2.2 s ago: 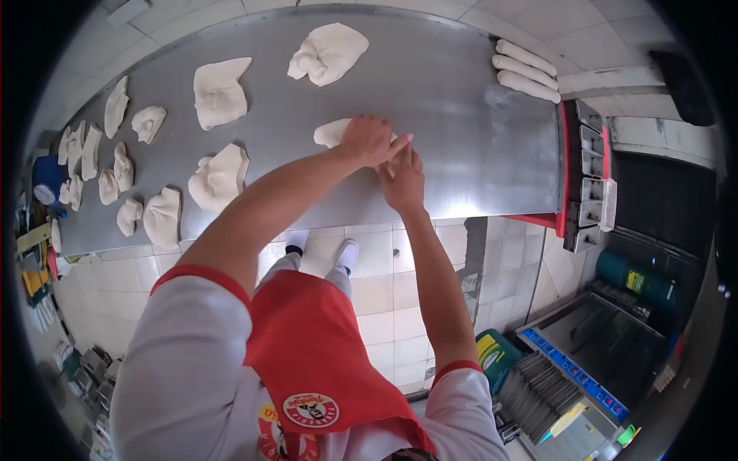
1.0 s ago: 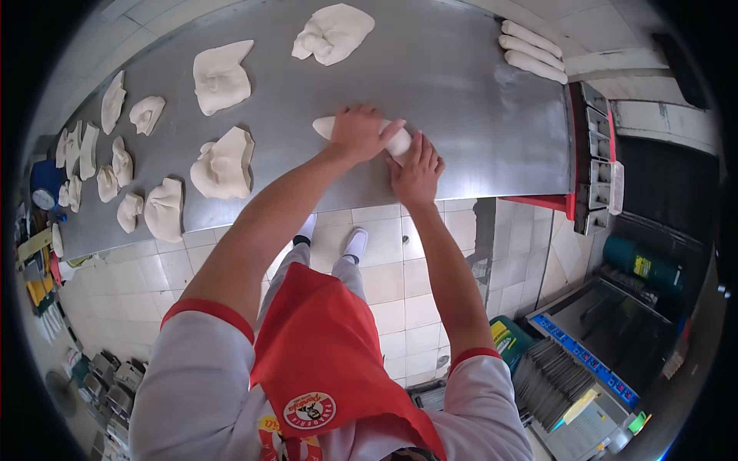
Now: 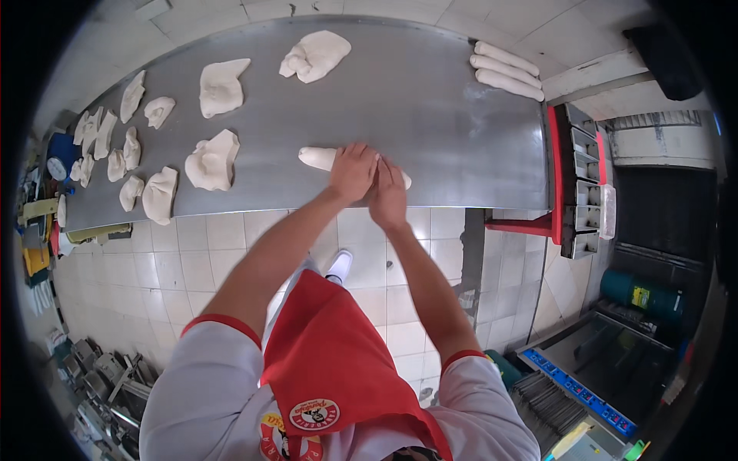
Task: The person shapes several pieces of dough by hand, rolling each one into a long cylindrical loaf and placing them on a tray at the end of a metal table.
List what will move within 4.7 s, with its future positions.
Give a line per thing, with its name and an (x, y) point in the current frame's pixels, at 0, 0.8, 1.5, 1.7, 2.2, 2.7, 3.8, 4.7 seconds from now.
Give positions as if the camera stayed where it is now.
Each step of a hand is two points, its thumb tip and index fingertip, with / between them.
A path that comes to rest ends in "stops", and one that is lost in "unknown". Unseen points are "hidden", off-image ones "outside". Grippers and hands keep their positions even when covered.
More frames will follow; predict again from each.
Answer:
pale dough piece: (355, 165) (361, 142) (365, 124) (366, 123) (387, 122) (381, 133) (366, 157) (474, 112)
left hand: (379, 167)/(373, 155) (367, 147)/(362, 129) (345, 132)/(349, 112) (339, 136)/(349, 116) (403, 115)/(399, 101) (349, 150)/(357, 126) (320, 166)/(307, 146) (416, 100)/(398, 89)
right hand: (373, 179)/(379, 157) (379, 151)/(386, 136) (389, 136)/(398, 117) (401, 153)/(405, 131) (414, 120)/(431, 106) (401, 152)/(407, 126) (409, 170)/(432, 162) (501, 129)/(513, 129)

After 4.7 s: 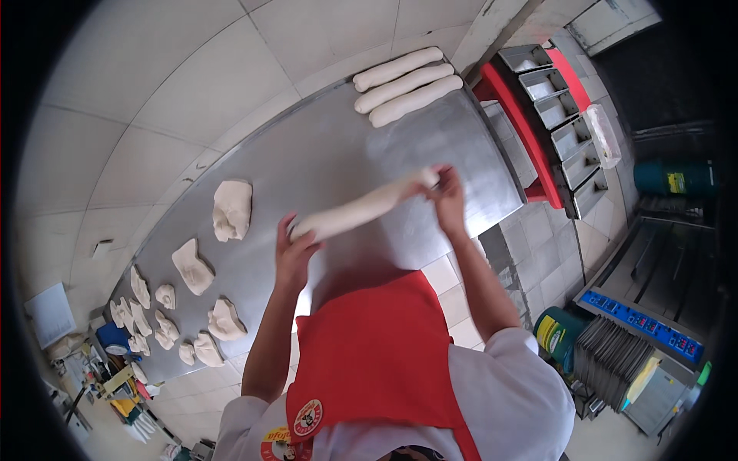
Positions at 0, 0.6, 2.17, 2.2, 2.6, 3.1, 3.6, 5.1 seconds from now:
pale dough piece: (364, 209) (428, 123) (419, 118) stops
pale dough piece: (232, 210) (232, 210) (284, 283) (284, 285) (278, 287) (283, 288) (285, 291) (289, 302)
left hand: (311, 230)/(299, 214) (356, 163)/(348, 153) (319, 323)/(313, 296) (317, 319)/(313, 292) (292, 314)/(290, 294) (279, 269)/(277, 263) (284, 234)/(278, 228) (287, 263)/(288, 266)
right hand: (413, 184)/(429, 170) (434, 120)/(446, 106) (283, 275)/(279, 252) (278, 271)/(278, 248) (314, 321)/(308, 292) (303, 265)/(303, 247) (299, 259)/(295, 241) (296, 286)/(292, 265)

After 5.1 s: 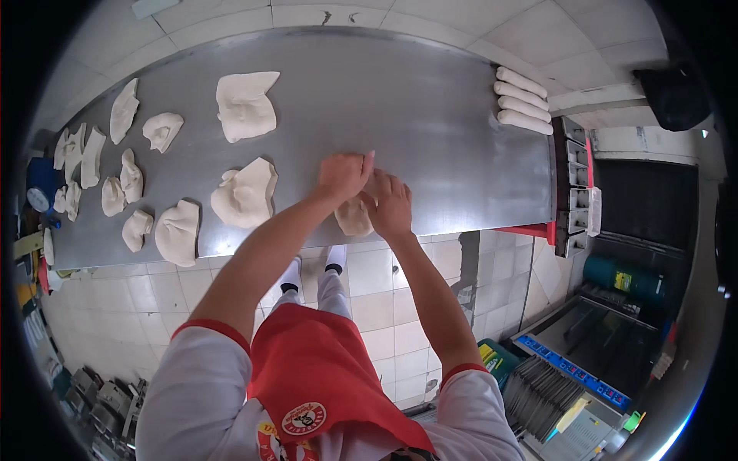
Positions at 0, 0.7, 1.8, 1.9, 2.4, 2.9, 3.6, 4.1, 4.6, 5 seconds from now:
pale dough piece: (355, 203) (349, 198) (364, 179) (369, 164) (356, 151) (356, 158) (349, 164) (337, 184) (354, 190) (361, 173)
left hand: (370, 159)/(359, 166) (372, 166)/(363, 169) (372, 172)/(363, 158) (378, 153)/(368, 142) (389, 137)/(379, 133) (383, 147)/(372, 144) (363, 151)/(353, 143) (342, 197)/(353, 167) (357, 187)/(358, 177) (378, 154)/(371, 148)
right hand: (362, 190)/(377, 164) (365, 189)/(376, 167) (381, 194)/(394, 169) (383, 177)/(397, 152) (380, 168)/(391, 142) (380, 172)/(390, 155) (366, 169)/(377, 149) (356, 198)/(367, 173) (354, 200)/(370, 177) (383, 167)/(398, 150)

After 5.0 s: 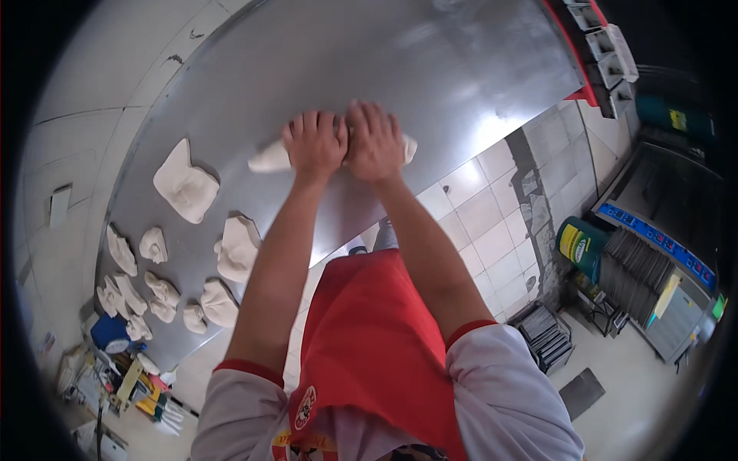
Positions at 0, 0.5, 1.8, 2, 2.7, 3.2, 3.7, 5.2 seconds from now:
pale dough piece: (333, 152) (335, 142) (359, 137) (347, 107) (341, 113) (345, 118) (390, 146) outside
left hand: (338, 120)/(329, 119) (313, 150)/(299, 130) (369, 108)/(357, 103) (354, 84)/(340, 77) (298, 126)/(275, 115) (287, 141)/(269, 151) (349, 180)/(319, 164) (446, 106)/(432, 69)
right hand: (350, 132)/(354, 105) (356, 137)/(360, 109) (381, 115)/(377, 89) (366, 83)/(362, 58) (368, 88)/(363, 63) (403, 104)/(415, 93) (446, 130)/(451, 109) (461, 66)/(463, 32)

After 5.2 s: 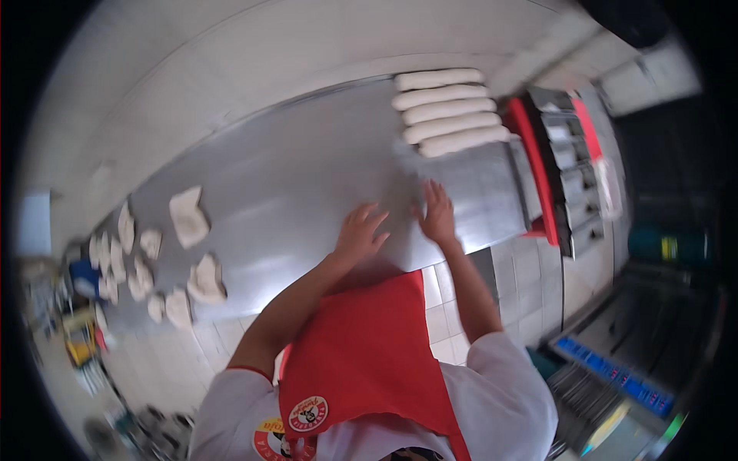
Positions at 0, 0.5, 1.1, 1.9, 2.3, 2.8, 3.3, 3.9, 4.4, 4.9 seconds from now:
pale dough piece: (189, 217) (189, 217) (195, 212) (158, 263) (239, 237) (248, 223) (250, 229) (262, 242) (264, 242) (259, 249)
pale dough piece: (206, 280) (206, 280) (224, 269) (155, 262) (176, 209) stops
left hand: (384, 241)/(384, 209) (237, 291)/(221, 284) (233, 271)/(218, 250) (149, 260)/(144, 245) (228, 246)/(227, 231) (256, 236)/(247, 218) (247, 245)/(244, 229) (258, 217)/(251, 208) (263, 217)/(266, 212) (271, 207)/(268, 208)
right hand: (415, 211)/(428, 183) (319, 254)/(320, 230) (207, 198)/(204, 175) (192, 239)/(187, 226) (273, 233)/(275, 208) (258, 262)/(253, 239) (256, 260)/(246, 244) (269, 216)/(277, 201) (269, 211)/(274, 194) (269, 232)/(271, 212)

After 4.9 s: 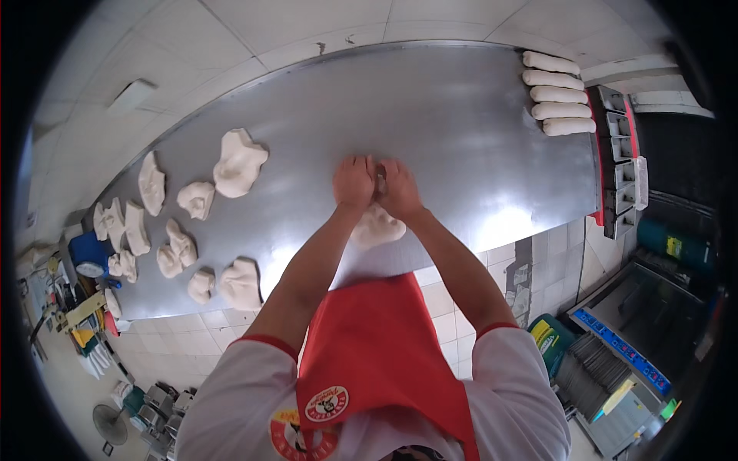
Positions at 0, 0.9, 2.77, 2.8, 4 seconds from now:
left hand: (375, 160)/(366, 162) (377, 167)/(370, 173) (370, 181)/(365, 181) (370, 181)/(364, 181) (401, 199)/(386, 198)
right hand: (373, 191)/(377, 167) (379, 204)/(386, 179) (377, 212)/(377, 186) (375, 210)/(376, 182) (397, 222)/(406, 198)

